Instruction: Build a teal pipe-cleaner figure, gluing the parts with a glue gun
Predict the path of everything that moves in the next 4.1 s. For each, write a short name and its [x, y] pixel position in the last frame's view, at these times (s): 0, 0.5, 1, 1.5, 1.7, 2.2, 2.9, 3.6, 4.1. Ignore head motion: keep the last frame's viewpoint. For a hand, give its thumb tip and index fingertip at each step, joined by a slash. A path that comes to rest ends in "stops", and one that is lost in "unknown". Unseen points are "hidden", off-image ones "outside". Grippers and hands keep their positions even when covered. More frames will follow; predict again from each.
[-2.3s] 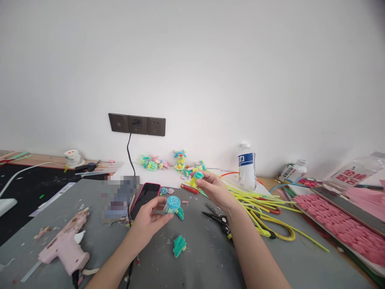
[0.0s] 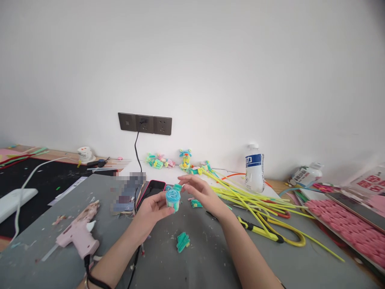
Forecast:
teal pipe-cleaner figure body: [173, 199] [173, 197] [177, 203] stops
yellow and teal pipe-cleaner piece: [177, 189] [191, 179] [188, 179] [187, 182] [185, 182] [185, 183] [182, 189] stops
left hand: [176, 207]/[176, 197] [178, 204]/[177, 198] [179, 209]/[178, 204] stops
right hand: [185, 184]/[180, 180] [193, 176]/[192, 174] [190, 179]/[188, 171] [189, 178]/[185, 174] [188, 178]/[185, 175] [187, 180]/[185, 176] [184, 184]/[183, 182] [182, 185]/[182, 183] [181, 187]/[181, 184]

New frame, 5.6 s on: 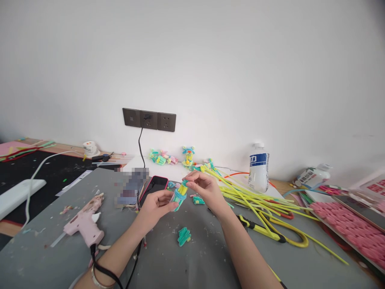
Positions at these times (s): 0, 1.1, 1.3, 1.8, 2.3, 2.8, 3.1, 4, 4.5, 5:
right hand: [186, 182]/[187, 183] [184, 184]/[185, 185] [185, 185]/[186, 185] [185, 185]/[185, 186] [185, 186]/[185, 187] [184, 186]/[185, 187] [184, 186]/[185, 187] [186, 187]/[182, 186] [185, 190]/[181, 189] [185, 190]/[181, 189]

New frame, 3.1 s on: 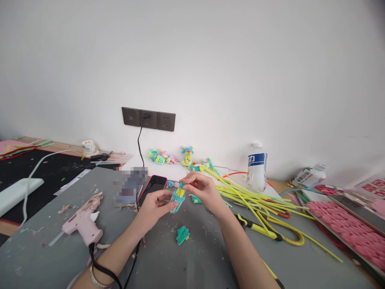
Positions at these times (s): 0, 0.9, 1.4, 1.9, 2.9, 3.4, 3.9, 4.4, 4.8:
teal pipe-cleaner figure body: [177, 201] [176, 198] [176, 199] [177, 198] [177, 198] [177, 198] [176, 198] [165, 186] [161, 184]
yellow and teal pipe-cleaner piece: [180, 191] [179, 191] [179, 193] [180, 193] [179, 193] [180, 192] [179, 192] [166, 178] [161, 174]
left hand: [180, 203]/[179, 199] [178, 203]/[177, 193] [177, 204]/[179, 193] [177, 205]/[178, 195] [177, 204]/[178, 194] [177, 204]/[177, 193] [177, 203]/[177, 193] [169, 189]/[166, 182] [165, 186]/[160, 178]
right hand: [183, 185]/[184, 187] [185, 186]/[181, 185] [184, 190]/[180, 188] [184, 189]/[180, 188] [183, 191]/[180, 189] [182, 191]/[180, 189] [183, 191]/[179, 188] [211, 166]/[204, 159] [225, 164]/[220, 164]

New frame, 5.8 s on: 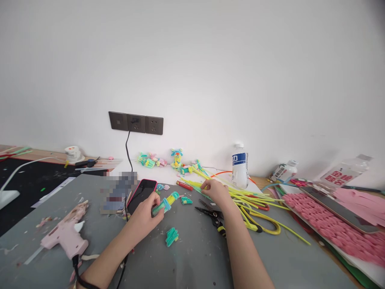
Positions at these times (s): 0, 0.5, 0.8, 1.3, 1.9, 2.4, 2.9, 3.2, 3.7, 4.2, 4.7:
yellow and teal pipe-cleaner piece: [172, 198] [174, 200] [174, 200] [173, 192] [173, 191] [173, 190] [174, 191] [174, 191] [175, 197] [165, 197] [166, 197]
long teal pipe cleaner: hidden hidden hidden hidden hidden hidden [216, 182] [223, 169] [248, 159] [228, 173] [204, 180]
left hand: [161, 208]/[156, 208] [162, 208]/[158, 208] [163, 209]/[159, 209] [164, 203]/[154, 206] [164, 202]/[152, 208] [164, 203]/[152, 208] [166, 203]/[153, 209] [165, 203]/[153, 208] [165, 208]/[158, 204] [166, 213]/[159, 203] [167, 214]/[163, 197]
right hand: [204, 191]/[202, 190] [204, 190]/[201, 190] [204, 188]/[201, 188] [212, 179]/[209, 177] [210, 180]/[210, 179] [214, 185]/[214, 184] [214, 185]/[212, 186] [223, 171]/[220, 171] [252, 166]/[250, 168] [232, 162]/[229, 169] [201, 166]/[202, 173]

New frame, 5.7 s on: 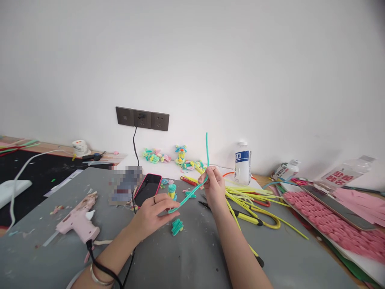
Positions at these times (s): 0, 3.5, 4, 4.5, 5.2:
long teal pipe cleaner: [200, 185] [217, 216] [215, 215] [213, 203] [213, 203]
yellow and black pliers: [233, 214] hidden hidden [236, 240] [228, 212]
left hand: [177, 212]/[179, 209] [178, 218]/[174, 222] [180, 218]/[177, 223] [177, 210]/[176, 215] [178, 212]/[183, 212]

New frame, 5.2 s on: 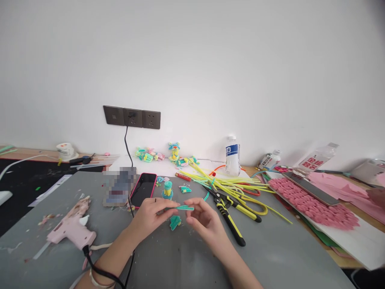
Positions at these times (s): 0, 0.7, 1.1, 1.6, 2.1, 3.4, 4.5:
short teal pipe-cleaner pieces: [185, 208] [186, 202] [185, 204] [184, 207] [184, 209] [182, 218] [182, 212]
left hand: [175, 208]/[179, 207] [175, 210]/[179, 211] [177, 212]/[177, 213] [176, 215]/[179, 220] [180, 214]/[177, 216] [181, 228]/[178, 234] [180, 215]/[170, 221]
right hand: [186, 214]/[184, 206] [183, 201]/[183, 203] [184, 200]/[185, 204] [183, 206]/[183, 210] [185, 206]/[185, 210] [179, 219]/[183, 220] [186, 213]/[181, 207]

